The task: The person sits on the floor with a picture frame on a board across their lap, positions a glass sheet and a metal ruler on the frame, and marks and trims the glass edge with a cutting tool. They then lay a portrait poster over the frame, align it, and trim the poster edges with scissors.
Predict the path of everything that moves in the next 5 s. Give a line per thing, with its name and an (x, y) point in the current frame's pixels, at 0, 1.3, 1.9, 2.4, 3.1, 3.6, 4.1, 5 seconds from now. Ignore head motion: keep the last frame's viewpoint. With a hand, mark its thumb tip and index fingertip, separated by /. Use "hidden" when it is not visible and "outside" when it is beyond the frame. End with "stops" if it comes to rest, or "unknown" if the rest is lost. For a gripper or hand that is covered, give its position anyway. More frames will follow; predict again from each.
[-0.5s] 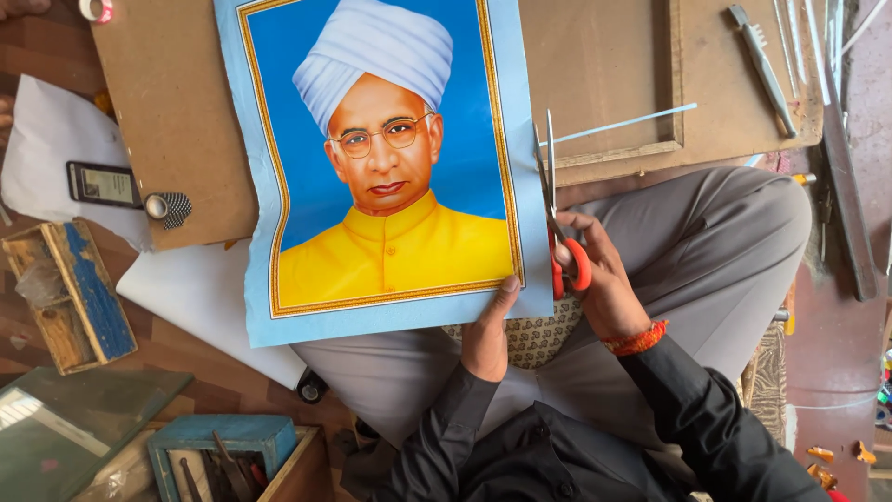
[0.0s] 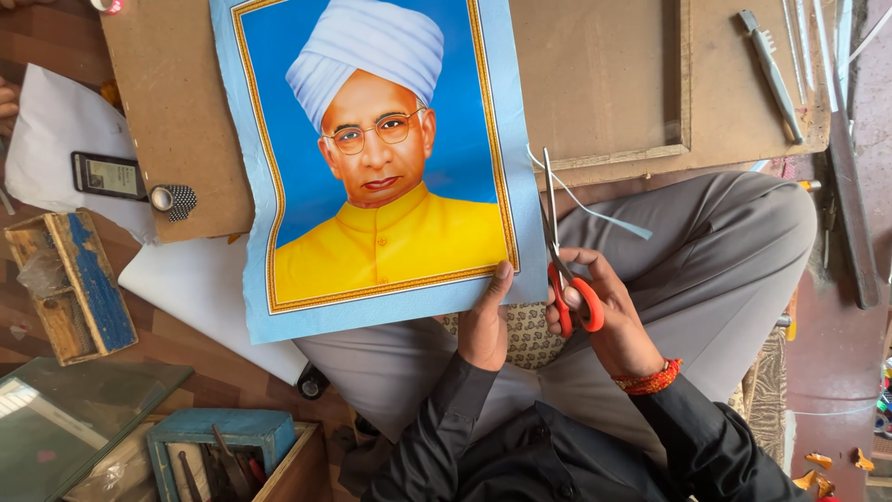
portrait poster: (379, 156) (381, 173) (384, 188) (380, 192) (379, 197) (381, 198) (385, 216) (382, 230)
orange-handled scissors: (559, 259) (546, 215) (541, 195) (535, 198) (531, 197) (530, 199) (531, 170) (531, 181)
left hand: (505, 269)/(516, 265) (509, 303)/(513, 290) (505, 328)/(513, 310) (503, 337)/(510, 316) (500, 339)/(507, 326) (500, 341)/(505, 324) (500, 360)/(508, 351) (496, 381)/(499, 367)
right hand: (568, 287)/(557, 255) (538, 249)/(543, 214) (535, 219)/(538, 192) (527, 222)/(533, 191) (522, 223)/(528, 193) (519, 224)/(526, 193) (523, 197)/(532, 171) (523, 204)/(527, 176)

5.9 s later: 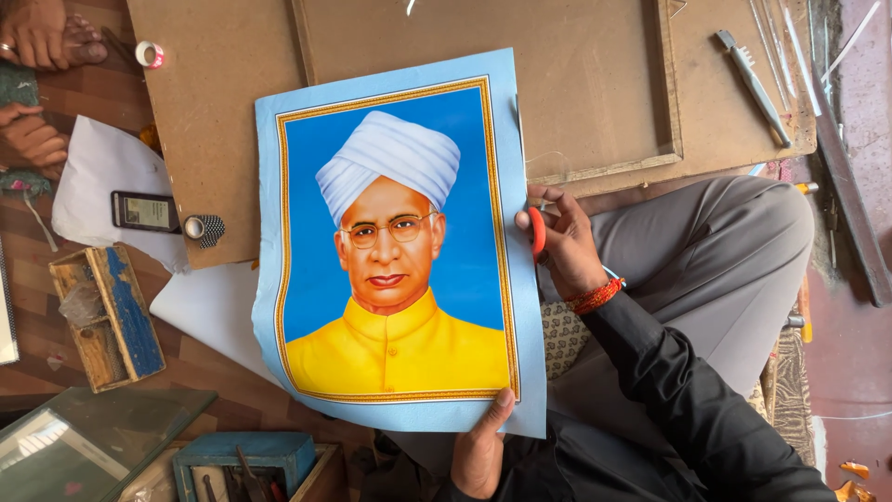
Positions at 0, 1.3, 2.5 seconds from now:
portrait poster: (396, 251) (392, 282) (368, 91)
orange-handled scissors: (530, 198) (527, 180) (674, 431)
thin light-blue paper strip: (541, 146) (541, 146) (575, 245)
left hand: (506, 392)/(509, 380) (497, 421)/(499, 411) (314, 234)/(265, 195)
right hand: (520, 216)/(527, 189) (515, 205)/(530, 176) (588, 223)/(609, 204)

